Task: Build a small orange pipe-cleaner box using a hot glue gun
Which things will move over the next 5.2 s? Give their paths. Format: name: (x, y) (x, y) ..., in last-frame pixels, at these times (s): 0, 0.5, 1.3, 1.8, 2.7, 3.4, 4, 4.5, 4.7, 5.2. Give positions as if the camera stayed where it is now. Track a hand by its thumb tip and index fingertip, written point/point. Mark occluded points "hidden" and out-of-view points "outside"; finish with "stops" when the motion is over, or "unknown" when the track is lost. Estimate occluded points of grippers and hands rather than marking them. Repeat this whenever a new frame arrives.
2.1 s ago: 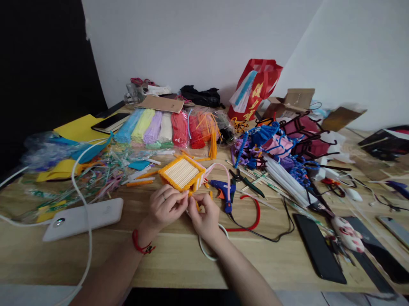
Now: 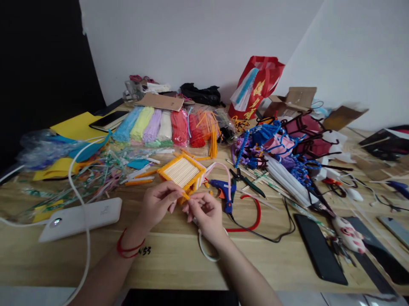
short orange pipe-cleaner piece: (186, 196) (184, 198) (182, 201) (178, 202) (186, 194) (178, 186) (178, 186) (178, 187) (178, 186) hidden
left hand: (180, 192)/(180, 196) (178, 190)/(183, 189) (173, 192)/(182, 192) (173, 193)/(182, 195) (173, 175)/(166, 171) (170, 167)/(174, 166) (177, 184)/(175, 163) (176, 191)/(172, 162) (176, 190)/(170, 161) (177, 190)/(169, 160)
right hand: (191, 200)/(189, 201) (191, 202)/(188, 202) (180, 209)/(178, 198) (183, 204)/(179, 198) (191, 193)/(189, 192) (183, 181)/(186, 180) (182, 180)/(183, 178) (183, 180)/(182, 177) (183, 180)/(181, 178) (178, 187)/(175, 189)

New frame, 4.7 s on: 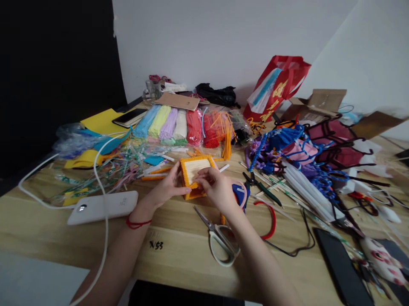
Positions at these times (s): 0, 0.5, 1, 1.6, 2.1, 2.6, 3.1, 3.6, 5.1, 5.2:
short orange pipe-cleaner piece: (194, 185) hidden hidden hidden hidden hidden hidden hidden (189, 176) (189, 176)
left hand: (191, 189)/(186, 159) (191, 189)/(184, 158) (192, 189)/(184, 159) (188, 187)/(187, 159) (190, 190)/(184, 159) (192, 187)/(187, 159) (190, 189)/(182, 159) (188, 186)/(184, 158) (188, 178)/(189, 178) (188, 178)/(189, 178)
right hand: (199, 180)/(197, 178) (194, 186)/(191, 188) (195, 187)/(191, 189) (194, 188)/(192, 190) (194, 189)/(191, 189) (193, 188)/(191, 189) (193, 189)/(189, 188) (193, 188)/(189, 188) (192, 179)/(193, 186) (192, 180)/(192, 185)

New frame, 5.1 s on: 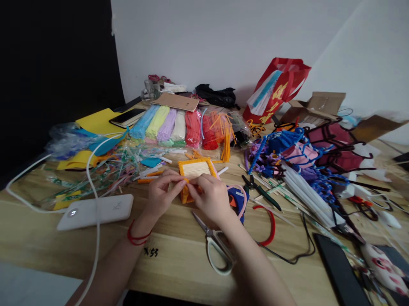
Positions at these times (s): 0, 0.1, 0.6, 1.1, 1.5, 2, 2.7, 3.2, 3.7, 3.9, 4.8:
short orange pipe-cleaner piece: (187, 180) (187, 180) (187, 179) (187, 181) (186, 184) (188, 188) (189, 189) (188, 189) (190, 190) (190, 190) hidden
left hand: (185, 183)/(187, 182) (185, 182)/(186, 182) (185, 183)/(186, 185) (185, 182)/(184, 187) (184, 182)/(180, 190) (178, 178)/(177, 186) (188, 191)/(181, 197) (188, 191)/(181, 197) (188, 191)/(179, 200) (188, 191)/(179, 203) (189, 191)/(180, 205)
right hand: (189, 184)/(191, 190) (190, 185)/(190, 189) (191, 184)/(190, 189) (191, 186)/(192, 193) (192, 184)/(192, 190) (196, 185)/(193, 190) (196, 186)/(189, 195) (190, 187)/(189, 192) (190, 194)/(187, 193) (187, 195)/(186, 193) (187, 195)/(189, 198)

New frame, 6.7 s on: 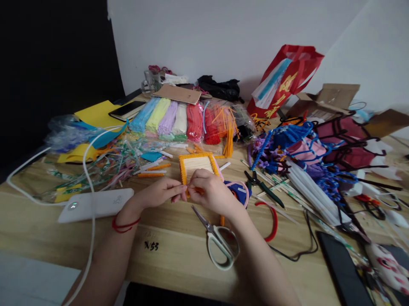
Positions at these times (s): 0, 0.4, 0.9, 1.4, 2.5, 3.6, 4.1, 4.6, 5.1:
left hand: (188, 189)/(184, 201) (185, 185)/(182, 201) (188, 186)/(183, 202) (188, 187)/(179, 194) (188, 183)/(182, 181) (186, 190)/(189, 180) (187, 187)/(191, 178) stops
right hand: (191, 190)/(191, 198) (189, 190)/(190, 197) (190, 192)/(190, 199) (197, 187)/(193, 190) (193, 184)/(192, 189) (192, 184)/(191, 188) (192, 183)/(191, 187) (194, 183)/(193, 184) (247, 190)/(244, 188)

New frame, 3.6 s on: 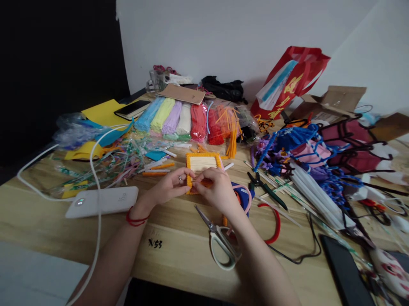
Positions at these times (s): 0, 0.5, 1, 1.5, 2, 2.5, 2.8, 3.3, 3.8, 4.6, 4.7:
short orange pipe-cleaner piece: hidden hidden (195, 178) hidden hidden hidden hidden (189, 175) (182, 166) (184, 164) (189, 165)
blue hot glue gun: (243, 195) (243, 195) (243, 195) (243, 195) (242, 194) (242, 192) (242, 191) (269, 182) (248, 197) (232, 181) (230, 186)
left hand: (190, 189)/(194, 179) (191, 186)/(195, 177) (191, 186)/(196, 175) (192, 184)/(195, 175) (191, 183)/(195, 175) (192, 183)/(197, 179) (190, 182)/(197, 173) (195, 183)/(197, 171) (183, 168)/(185, 173) (178, 167)/(182, 160) (181, 167)/(184, 164)
right hand: (197, 183)/(196, 187) (196, 182)/(196, 186) (198, 182)/(198, 184) (251, 190)/(248, 188) (241, 202)/(250, 204) (232, 195)/(251, 199) (236, 195)/(249, 197) (259, 188)/(268, 193) (231, 204)/(231, 204) (222, 186)/(217, 191) (220, 190)/(217, 193)

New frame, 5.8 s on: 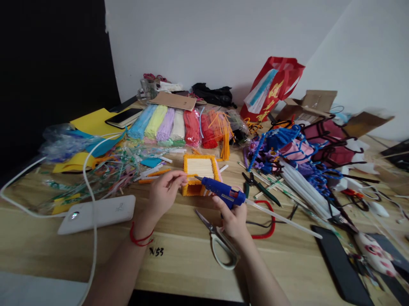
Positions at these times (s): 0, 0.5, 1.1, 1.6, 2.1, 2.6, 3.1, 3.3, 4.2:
blue hot glue gun: (224, 192) (225, 192) (226, 193) (226, 193) (226, 193) (227, 193) (233, 191) (257, 185) (250, 183)
right hand: (215, 196)/(219, 195) (217, 196)/(221, 194) (217, 197)/(220, 194) (216, 198)/(221, 194) (216, 200)/(218, 196) (218, 198)/(221, 194) (223, 195)/(225, 194) (240, 188)/(240, 191) (247, 187)/(246, 199)

